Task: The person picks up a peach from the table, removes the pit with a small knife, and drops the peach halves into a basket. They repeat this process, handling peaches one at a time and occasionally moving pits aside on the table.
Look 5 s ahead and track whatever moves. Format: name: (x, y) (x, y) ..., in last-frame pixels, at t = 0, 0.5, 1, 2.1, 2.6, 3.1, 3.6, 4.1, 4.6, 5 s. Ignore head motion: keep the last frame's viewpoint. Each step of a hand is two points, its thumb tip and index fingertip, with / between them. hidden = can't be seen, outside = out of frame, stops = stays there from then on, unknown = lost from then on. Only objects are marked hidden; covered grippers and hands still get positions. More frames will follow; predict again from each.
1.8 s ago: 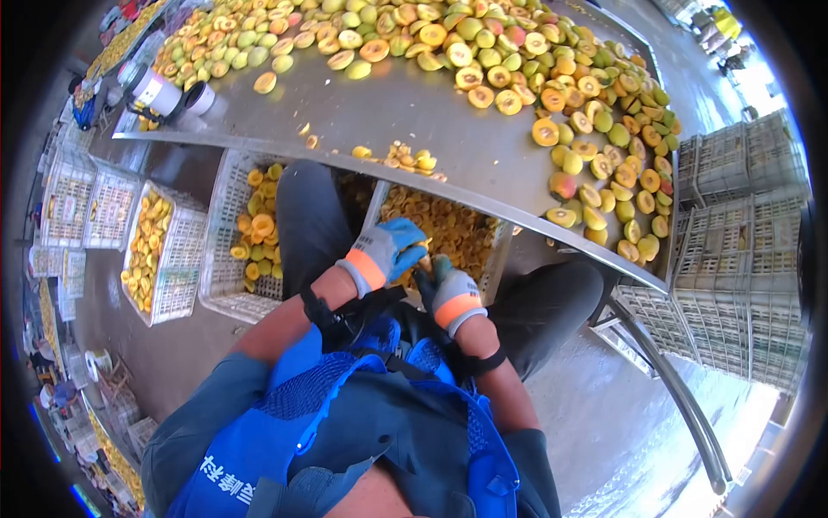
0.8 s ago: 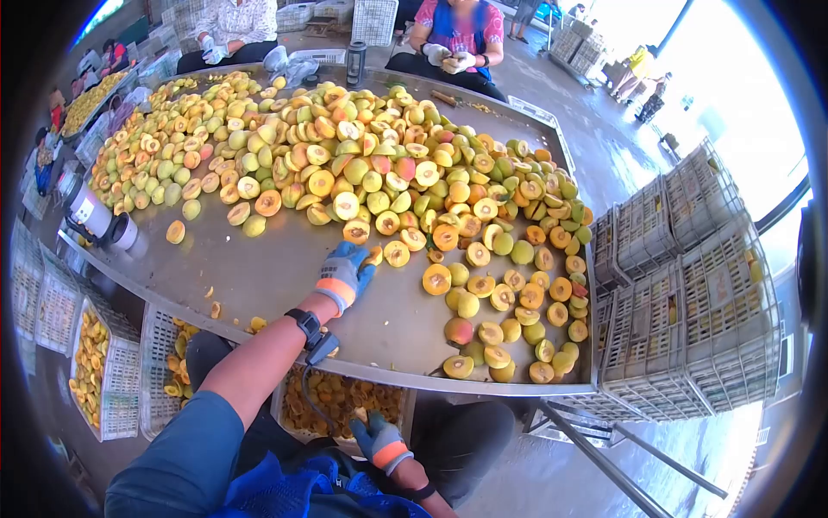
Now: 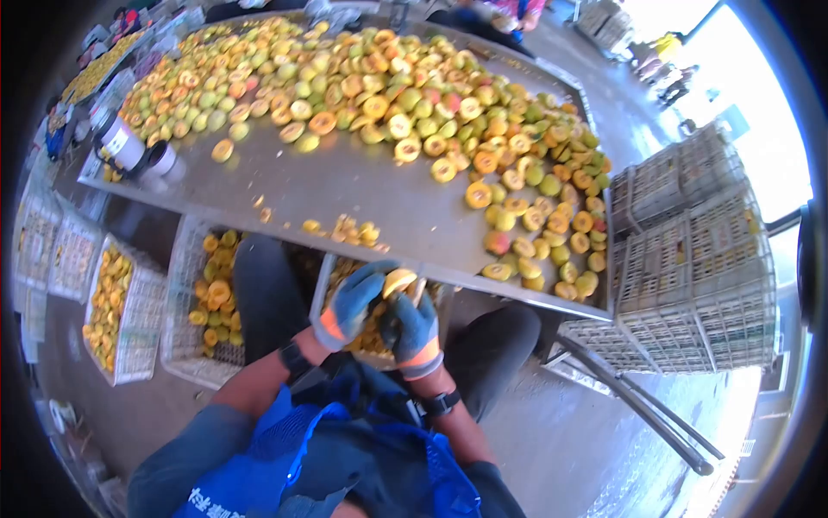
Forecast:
small pitting knife: (418, 290) (369, 298) (364, 301) (360, 319) (366, 337) (373, 340) (346, 303) (346, 311) (362, 313) (415, 300)
peach half: (399, 281) (346, 288) (352, 291) (357, 301) (362, 310) (335, 294) (320, 281) (334, 299) (301, 286) hidden
left hand: (378, 288)/(390, 275) (324, 261)/(347, 263) (342, 278)/(353, 274) (340, 278)/(361, 290) (347, 280)/(370, 301) (326, 263)/(346, 278) (302, 260)/(329, 261) (344, 301)/(347, 283) (297, 277)/(309, 267) (206, 267)/(190, 251)
right hand: (399, 295)/(394, 285) (368, 313)/(368, 310) (363, 311)/(354, 318) (366, 319)/(357, 342) (370, 325)/(364, 349) (381, 329)/(367, 351) (350, 323)/(347, 312) (346, 318)/(355, 319) (360, 320)/(369, 323) (406, 313)/(412, 294)

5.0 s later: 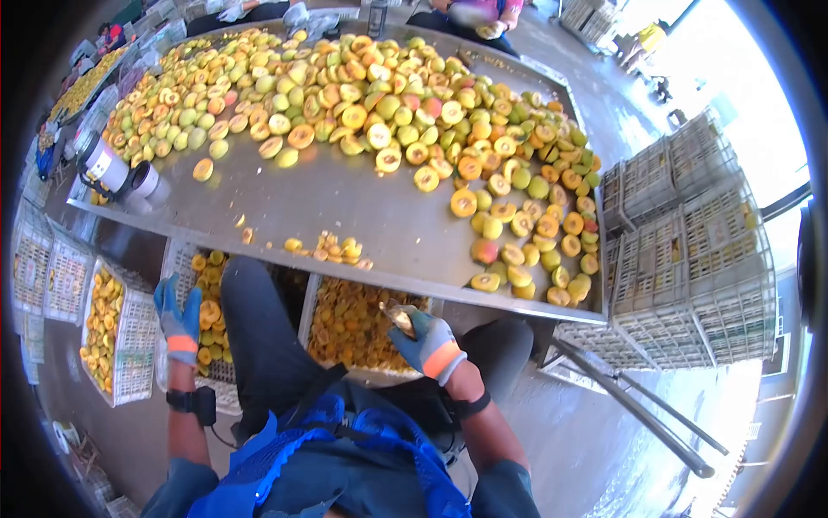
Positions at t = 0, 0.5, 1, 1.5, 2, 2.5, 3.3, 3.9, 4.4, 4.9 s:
small pitting knife: (400, 319) (579, 246) (578, 201) (532, 126) (488, 128) (443, 163) (460, 209) (366, 308) (334, 324) (332, 322)
peach half: hidden hidden hidden hidden hidden hidden hidden (344, 329) (309, 305) (315, 313)
heap of peach halves: (417, 117) (417, 117) (417, 117) (413, 122) (426, 144) (402, 213) (421, 206) (402, 215) stops
left hand: (191, 292)/(174, 276) (285, 178)/(277, 160) (305, 144)/(298, 131) (322, 115)/(338, 101) (403, 130)/(394, 119) (379, 189)/(380, 161) (396, 191)/(389, 178) (340, 318)/(360, 303) (285, 290)/(311, 278) (300, 306)/(313, 290)
right hand: (392, 332)/(397, 312) (568, 242)/(582, 246) (564, 204)/(574, 202) (524, 128)/(525, 125) (480, 137)/(479, 132) (444, 179)/(436, 160) (440, 216)/(441, 205) (355, 325)/(366, 295) (340, 351)/(335, 336) (332, 338)/(337, 328)

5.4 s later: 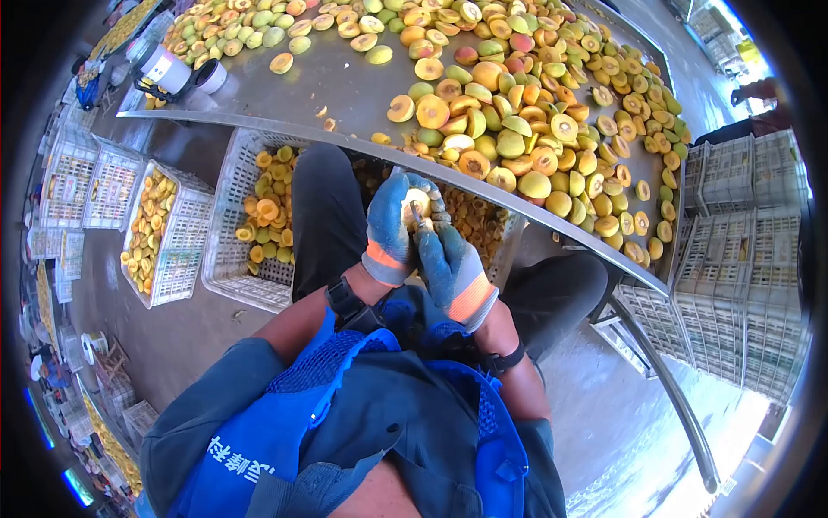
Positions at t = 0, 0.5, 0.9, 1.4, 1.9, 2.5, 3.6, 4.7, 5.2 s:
small pitting knife: (420, 221) (421, 227) (426, 238) (427, 253) (422, 254) (420, 253) (447, 223) (467, 250) (477, 196)
peach half: (415, 206) (415, 210) (426, 223) (432, 234) (430, 237) (426, 240) (394, 214) hidden hidden
peach half: (432, 111) (432, 111) (432, 111) (432, 111) (432, 111) (432, 111) (432, 111) (438, 111) (438, 156)
left hand: (424, 200)/(430, 191) (407, 182)/(422, 197) (422, 195)/(435, 212) (432, 209)/(436, 225) (434, 215)/(438, 232) (432, 217)/(431, 234) (403, 187)/(402, 189) (437, 116)/(431, 91) (444, 153)/(440, 130)
right hand: (422, 249)/(419, 224) (422, 242)/(423, 228) (423, 251)/(416, 247) (435, 255)/(420, 273) (429, 254)/(414, 271) (422, 257)/(415, 273) (437, 258)/(453, 221) (464, 264)/(469, 256) (458, 208)/(463, 195)

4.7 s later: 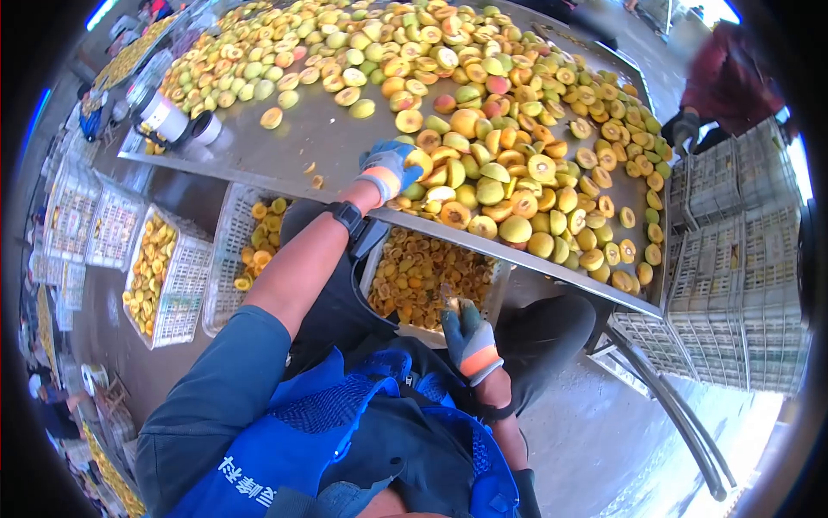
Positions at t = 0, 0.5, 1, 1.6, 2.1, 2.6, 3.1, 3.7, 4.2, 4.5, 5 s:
small pitting knife: (450, 299) (454, 249) (478, 257) (424, 271) (412, 275) (407, 286) (398, 293) (399, 304) (407, 308) (410, 319) (410, 321)
peach half: (418, 164) (416, 213) (435, 263) (402, 260) (399, 267) (403, 276) (398, 275) (406, 291) (414, 295) stops
left hand: (417, 170)/(410, 145) (421, 210)/(417, 187) (420, 248)/(445, 236) (381, 239)/(409, 231) (402, 258)/(408, 240) (386, 248)/(415, 252) (385, 247)/(405, 257) (396, 259)/(417, 278) (413, 267)/(426, 288) (417, 268)/(429, 289) (404, 258)/(423, 280)
right hand: (447, 313)/(453, 305) (436, 262)/(441, 249) (462, 264)/(471, 250) (424, 291)/(426, 281) (409, 291)/(414, 291) (411, 296)/(396, 308) (398, 300)/(390, 308) (409, 308)/(399, 334) (412, 312)/(407, 335) stops

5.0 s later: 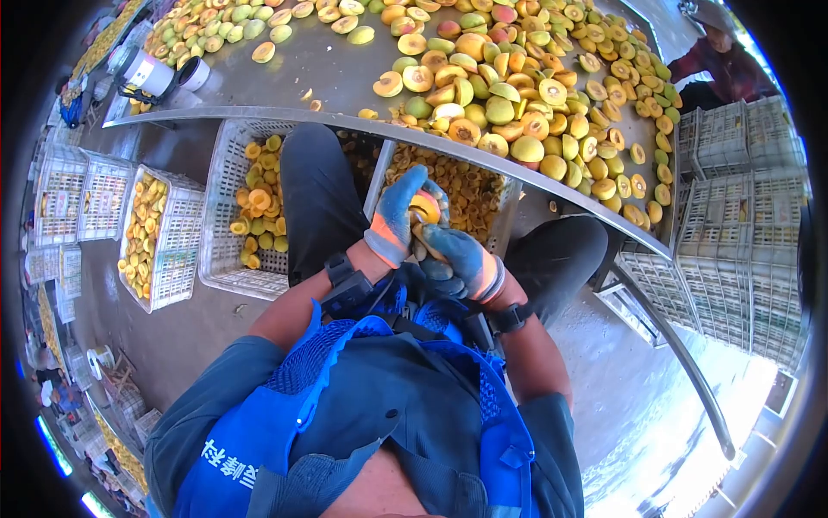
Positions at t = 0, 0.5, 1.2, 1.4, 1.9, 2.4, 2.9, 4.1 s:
small pitting knife: (423, 236) (435, 206) (439, 199) (442, 198) (469, 190) (472, 200) (505, 174) (435, 182)
peach half: (424, 207) (292, 156) hidden hidden hidden hidden hidden hidden
peach half: (464, 132) (464, 132) (464, 132) (464, 132) (464, 132) (469, 133) (455, 130) (422, 172)
peach pit scrap: hidden (441, 202) (439, 182) (441, 182) (480, 183) hidden hidden hidden
left hand: (414, 168)/(435, 192) (283, 138)/(290, 136) (428, 187)/(428, 178) (429, 187)/(430, 187) (432, 214)/(430, 208) (464, 129)/(471, 117) (464, 128)/(453, 113) (407, 149)/(423, 146)
right hand: (431, 227)/(424, 256) (430, 236)/(437, 230) (435, 210)/(444, 203) (438, 206)/(446, 199) (470, 197)/(462, 206) (471, 214)/(470, 218) (482, 182)/(493, 170) (434, 193)/(436, 196)

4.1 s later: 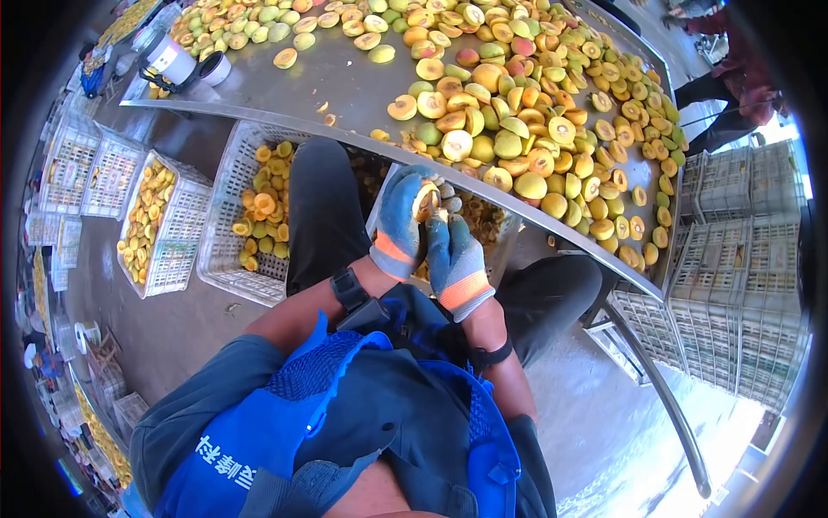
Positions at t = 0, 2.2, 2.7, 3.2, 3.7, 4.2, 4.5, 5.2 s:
small pitting knife: (437, 212) (435, 260) (448, 247) (462, 190) (446, 202) (440, 213) (436, 223) (433, 228)
peach half: (426, 201) (266, 156) hidden hidden hidden hidden hidden hidden
peach half: (457, 145) (457, 145) (458, 148) (441, 163) (439, 189) (438, 195) (439, 204) (314, 151)
left hand: (414, 178)/(430, 177) (281, 140)/(272, 135) (461, 149)/(447, 129) (429, 156)/(443, 140) (424, 170)/(444, 165) (423, 167)/(444, 178) (425, 171)/(447, 191) (323, 144)/(320, 130)
right hand: (436, 223)/(437, 225) (432, 264)/(442, 271) (448, 257)/(451, 258) (457, 206)/(454, 205) (442, 215)/(438, 216) (438, 222)/(441, 223) (442, 226)/(430, 251) (432, 246)/(430, 252)

